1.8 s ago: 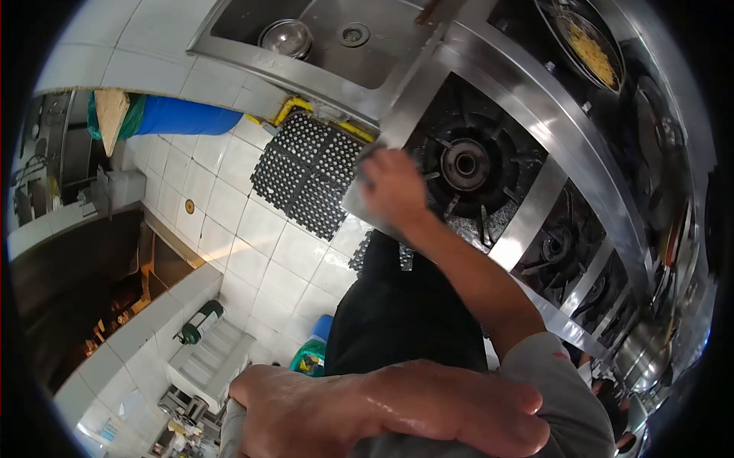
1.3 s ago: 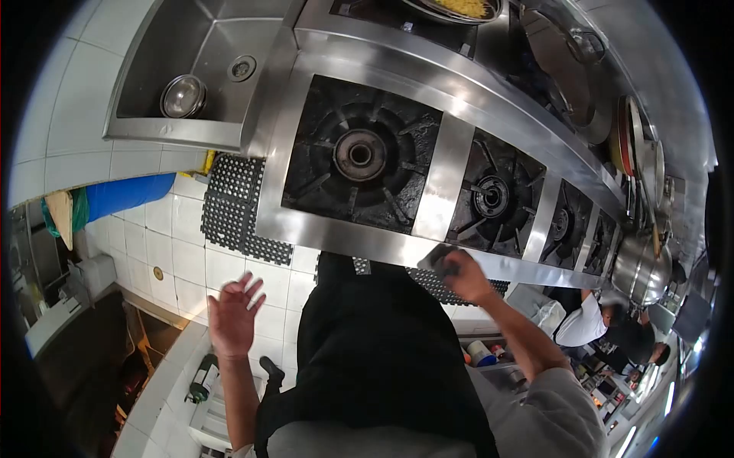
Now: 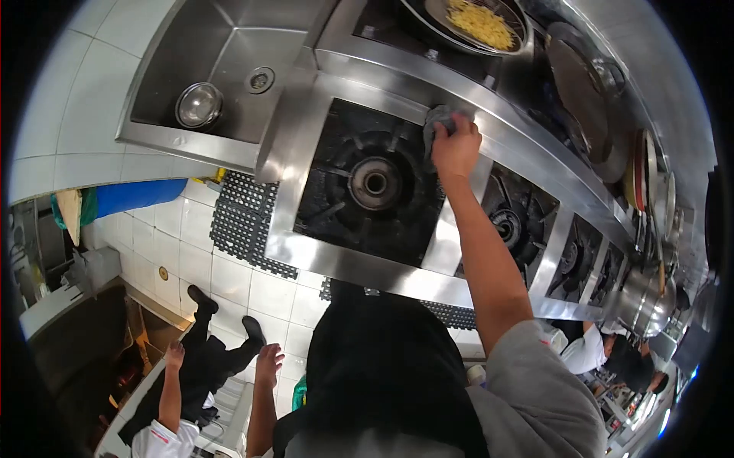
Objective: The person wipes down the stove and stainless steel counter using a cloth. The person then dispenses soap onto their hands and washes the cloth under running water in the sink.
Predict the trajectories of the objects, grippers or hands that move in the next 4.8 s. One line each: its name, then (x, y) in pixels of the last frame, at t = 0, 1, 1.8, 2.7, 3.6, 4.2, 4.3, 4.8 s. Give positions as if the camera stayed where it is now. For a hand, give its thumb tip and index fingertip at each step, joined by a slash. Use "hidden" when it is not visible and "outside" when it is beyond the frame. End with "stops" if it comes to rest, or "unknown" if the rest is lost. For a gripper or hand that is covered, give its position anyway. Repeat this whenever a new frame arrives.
gray cleaning cloth: (443, 126) (261, 162) (290, 209) (251, 273) (323, 240) (342, 288) (396, 302) (448, 267)
left hand: (275, 346)/(277, 345) (287, 349)/(292, 348) (306, 361)/(313, 358) (318, 358)/(324, 355) (402, 387)/(406, 384) (393, 392)/(397, 387) (396, 390)/(400, 385) (404, 396)/(407, 392)
right hand: (437, 126)/(447, 115) (276, 132)/(265, 124) (298, 212)/(301, 211) (259, 272)/(250, 268) (325, 260)/(324, 254) (372, 301)/(371, 295) (413, 310)/(414, 305) (448, 282)/(446, 276)

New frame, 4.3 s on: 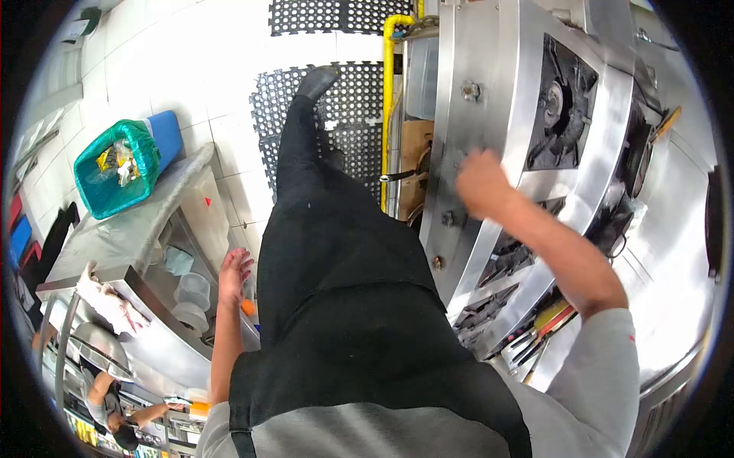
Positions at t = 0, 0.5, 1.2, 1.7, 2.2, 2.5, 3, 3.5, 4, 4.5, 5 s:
gray cleaning cloth: (463, 164) (426, 199) (476, 117) (382, 322) (342, 248) (400, 216) (541, 138) (643, 77) (664, 93) (652, 81) (652, 81)
left hand: (238, 253)/(245, 252) (236, 271)/(240, 269) (225, 250)/(226, 254) (194, 148)/(198, 155) unknown
right hand: (471, 190)/(475, 187) (409, 209)/(412, 203) (487, 180)/(490, 169) (402, 321)/(400, 315) (378, 241)/(371, 243) (357, 153)/(352, 156) (439, 89)/(429, 97) unknown

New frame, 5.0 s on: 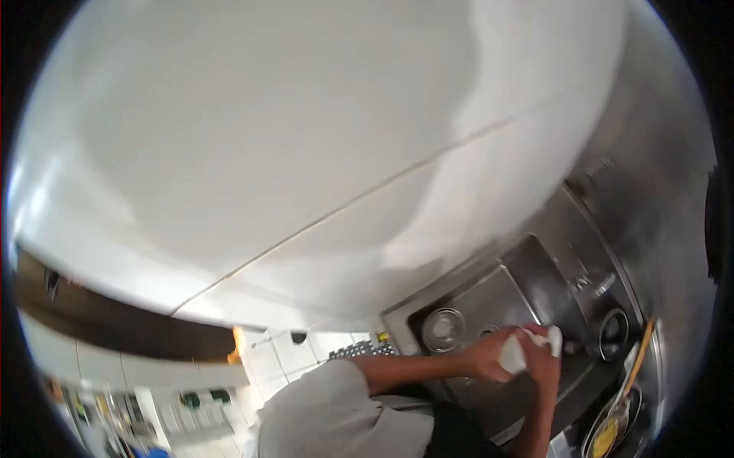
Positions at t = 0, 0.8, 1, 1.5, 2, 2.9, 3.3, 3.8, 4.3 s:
white soap bottle: (515, 354) (507, 410) (515, 405) (596, 370) (604, 363) (586, 383) (571, 389) (556, 361) (546, 328)
white soap pump with tube: (552, 340) (547, 415) (580, 442) (602, 450) (606, 419) (637, 432) (600, 406) (592, 360) (570, 321)
left hand: (506, 376)/(524, 332) (483, 436)/(516, 405) (500, 429)/(529, 395) (606, 373)/(606, 368) (617, 359)/(614, 359) (576, 394)/(602, 374) (557, 413)/(588, 388) (547, 391)/(571, 354) (553, 352)/(562, 311)
right hand: (522, 335)/(529, 326) (531, 424)/(542, 418) (566, 440)/(580, 429) (580, 457)/(594, 452) (579, 437)/(592, 434) (624, 428)/(634, 425) (582, 404)/(593, 405) (572, 393)/(590, 381) (566, 330)/(589, 317)

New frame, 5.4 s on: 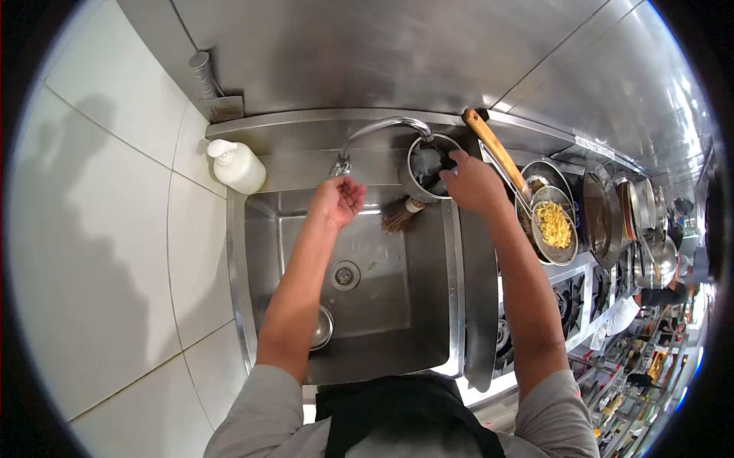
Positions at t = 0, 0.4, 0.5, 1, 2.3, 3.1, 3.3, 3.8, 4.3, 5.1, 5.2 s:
gray cleaning cloth: (430, 164) (427, 164) (425, 166) (430, 159) hidden (440, 164) (443, 165) (430, 174) (440, 156) (438, 164) (454, 159)
chrome swivel faucet: (384, 124) (384, 124) (384, 124) (384, 124) (384, 124) (385, 122) (384, 123) (382, 129) (348, 163) (351, 175) (351, 175)
left hand: (340, 176)/(347, 180) (327, 181)/(327, 182) (337, 198)/(345, 199) (362, 267)/(371, 268) (374, 256)/(381, 256) (417, 115)/(430, 126) (417, 116)/(431, 128) (415, 122)/(429, 134) (359, 171)/(365, 202) (432, 205)/(426, 198) (456, 179)/(448, 167)
right hand: (450, 172)/(455, 157) (433, 175)/(433, 153) (429, 176)/(426, 154) (420, 176)/(424, 168) (427, 175)/(430, 167) (464, 131)/(461, 134) (462, 117)/(461, 121) (431, 155)/(436, 152) (463, 133)/(466, 133) (451, 134)/(452, 133) (463, 124)/(458, 120)

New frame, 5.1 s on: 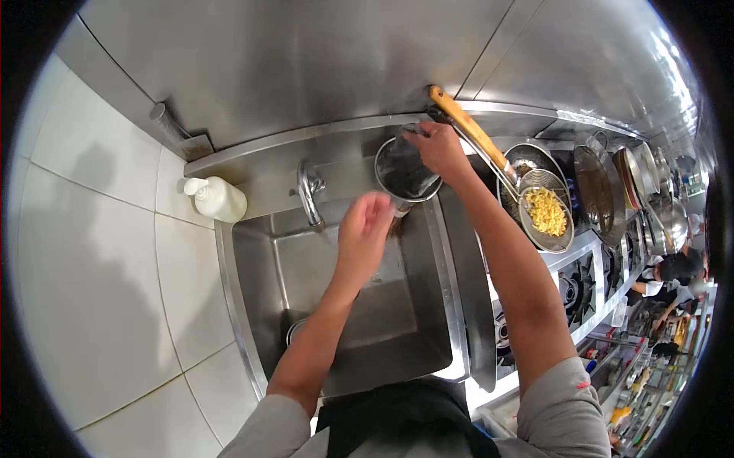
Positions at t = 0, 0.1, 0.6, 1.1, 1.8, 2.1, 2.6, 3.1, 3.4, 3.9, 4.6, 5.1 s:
gray cleaning cloth: (407, 166) (418, 160) (446, 168) (330, 313) (348, 267) (345, 277) (336, 274) (337, 265) (343, 268) (341, 274) (323, 267) (339, 267)
left hand: (394, 212)/(389, 205) (416, 181)/(406, 170) (414, 166)/(391, 146) (279, 326)/(264, 319) (318, 256)/(337, 249) (335, 253)/(348, 252) (338, 291)/(335, 286) (315, 257)/(325, 253) (315, 257)/(333, 252) (336, 257)/(338, 246) (310, 259)/(329, 260) (327, 254)/(340, 254)
right hand: (412, 133)/(414, 132) (420, 121)/(416, 118) (522, 112)/(521, 85) (394, 279)/(393, 267) (318, 267)/(325, 269) (333, 243)/(343, 246) (331, 271)/(343, 269) (327, 277)/(328, 267) (314, 269)/(327, 272) (331, 257)/(348, 256) (327, 269)/(335, 263) (321, 260)/(329, 261)

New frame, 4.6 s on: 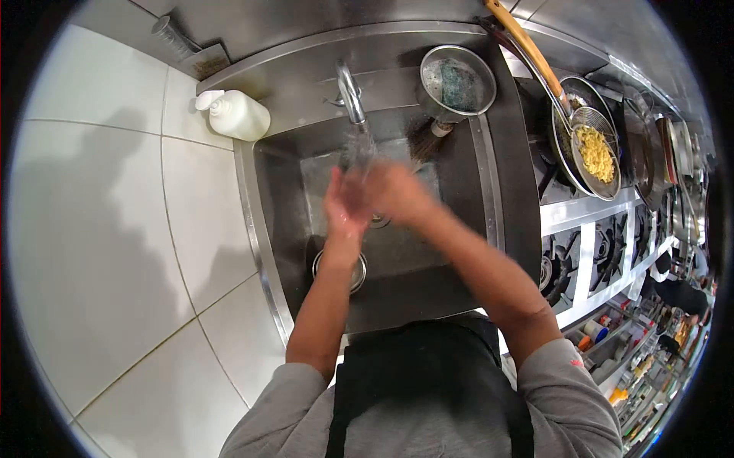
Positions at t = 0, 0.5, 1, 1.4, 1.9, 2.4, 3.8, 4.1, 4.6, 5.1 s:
gray cleaning cloth: (360, 183) (377, 184) (381, 176) (326, 155) (366, 187) (365, 183) (357, 168) (401, 165) (387, 173) (393, 169)
left hand: (345, 175)/(366, 176) (363, 169)/(378, 170) (373, 128)/(378, 130) (281, 119)/(306, 119) (348, 164)/(367, 166) (353, 175)/(366, 169) (295, 170)/(318, 157) (351, 147)/(368, 146) (355, 146)/(376, 151) (374, 126)/(387, 129)
right hand: (365, 184)/(375, 178) (357, 175)/(365, 178) (383, 121)/(359, 146) (379, 186)/(388, 175) (350, 190)/(366, 190) (345, 191)/(356, 186) (403, 150)/(401, 144) (354, 168)/(366, 166) (346, 176)/(362, 168) (385, 121)/(367, 144)

